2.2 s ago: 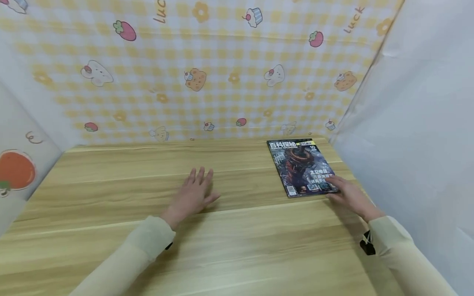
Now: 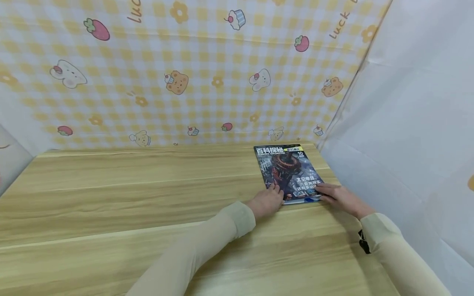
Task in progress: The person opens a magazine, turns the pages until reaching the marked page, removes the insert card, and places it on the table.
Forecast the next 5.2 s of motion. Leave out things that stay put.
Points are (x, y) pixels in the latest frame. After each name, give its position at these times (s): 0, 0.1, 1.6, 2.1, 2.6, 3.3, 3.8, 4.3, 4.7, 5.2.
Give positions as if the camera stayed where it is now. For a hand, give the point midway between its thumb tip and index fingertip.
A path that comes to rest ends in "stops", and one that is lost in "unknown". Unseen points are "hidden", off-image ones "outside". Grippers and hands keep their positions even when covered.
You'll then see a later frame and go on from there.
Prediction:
dark illustrated science magazine: (289, 173) (289, 173) (290, 173) (292, 172) (293, 169) (289, 169) (272, 171) (262, 171) stops
left hand: (281, 198) (281, 198) (282, 199) (287, 198) (299, 185) (288, 174) (246, 165) (214, 178) (238, 185) (242, 198)
right hand: (317, 194) (319, 194) (324, 192) (327, 184) (323, 177) (309, 198) stops

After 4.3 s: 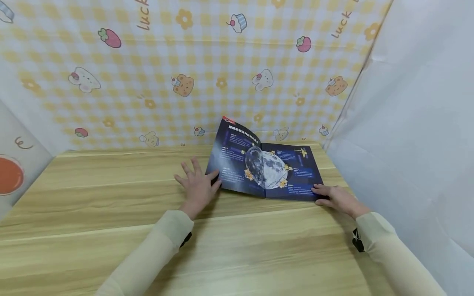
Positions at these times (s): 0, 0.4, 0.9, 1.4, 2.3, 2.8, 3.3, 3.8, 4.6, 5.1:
left hand: (218, 176) (242, 184) (246, 196) (249, 197) (255, 199) (263, 194) (306, 182) (307, 170) (260, 157) (237, 161)

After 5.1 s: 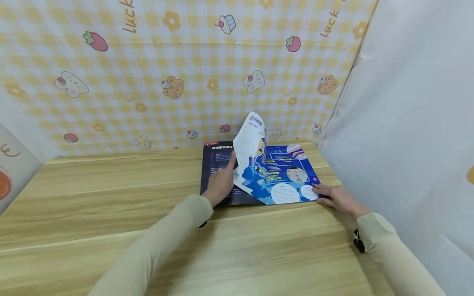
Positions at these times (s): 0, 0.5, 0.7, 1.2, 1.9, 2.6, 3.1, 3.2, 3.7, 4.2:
left hand: (231, 163) (225, 191) (223, 196) (225, 196) (300, 200) (305, 196) (310, 192) (311, 191) (296, 185) (286, 187)
right hand: (313, 196) (314, 196) (314, 195) (318, 194) (318, 195) (320, 192) (325, 188) (324, 190) (315, 195) (316, 195)

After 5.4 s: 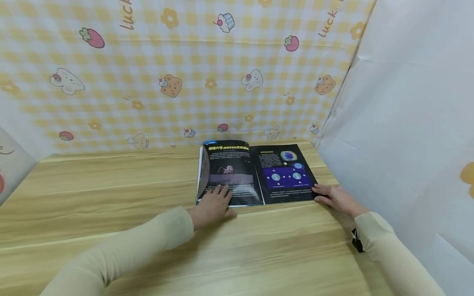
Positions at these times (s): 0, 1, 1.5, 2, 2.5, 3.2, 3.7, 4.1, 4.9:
left hand: (231, 204) (243, 206) (244, 207) (281, 199) (303, 196) (304, 191) (307, 191) (291, 182) (248, 192)
right hand: (312, 195) (318, 195) (320, 194) (320, 192) (321, 193) (322, 193) (314, 196) stops

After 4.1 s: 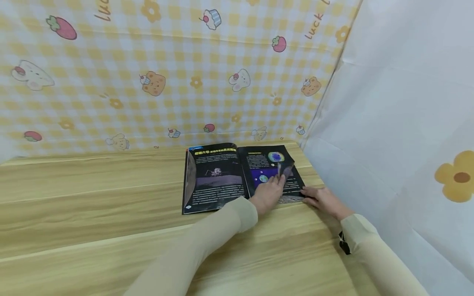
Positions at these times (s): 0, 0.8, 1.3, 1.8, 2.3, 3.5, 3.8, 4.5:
left hand: (279, 183) (236, 194) (219, 197) (208, 214) (213, 210) (266, 203) (278, 200) (283, 189)
right hand: (300, 197) (301, 197) (301, 198) (301, 198) (302, 196) (305, 194) (305, 193) (308, 188)

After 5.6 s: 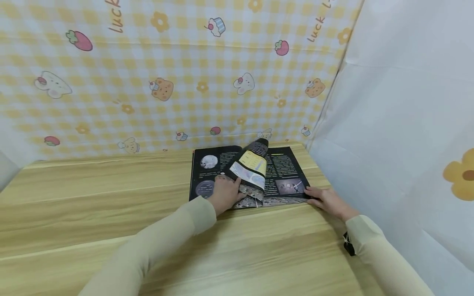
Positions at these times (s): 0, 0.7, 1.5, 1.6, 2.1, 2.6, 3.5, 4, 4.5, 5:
left hand: (240, 188) (219, 204) (205, 210) (205, 210) (207, 211) (209, 210) (238, 201) (301, 200) (298, 194) (296, 186)
right hand: (305, 197) (305, 197) (305, 197) (305, 197) (306, 196) (309, 198) (311, 195) (311, 196) (311, 193) (313, 190)

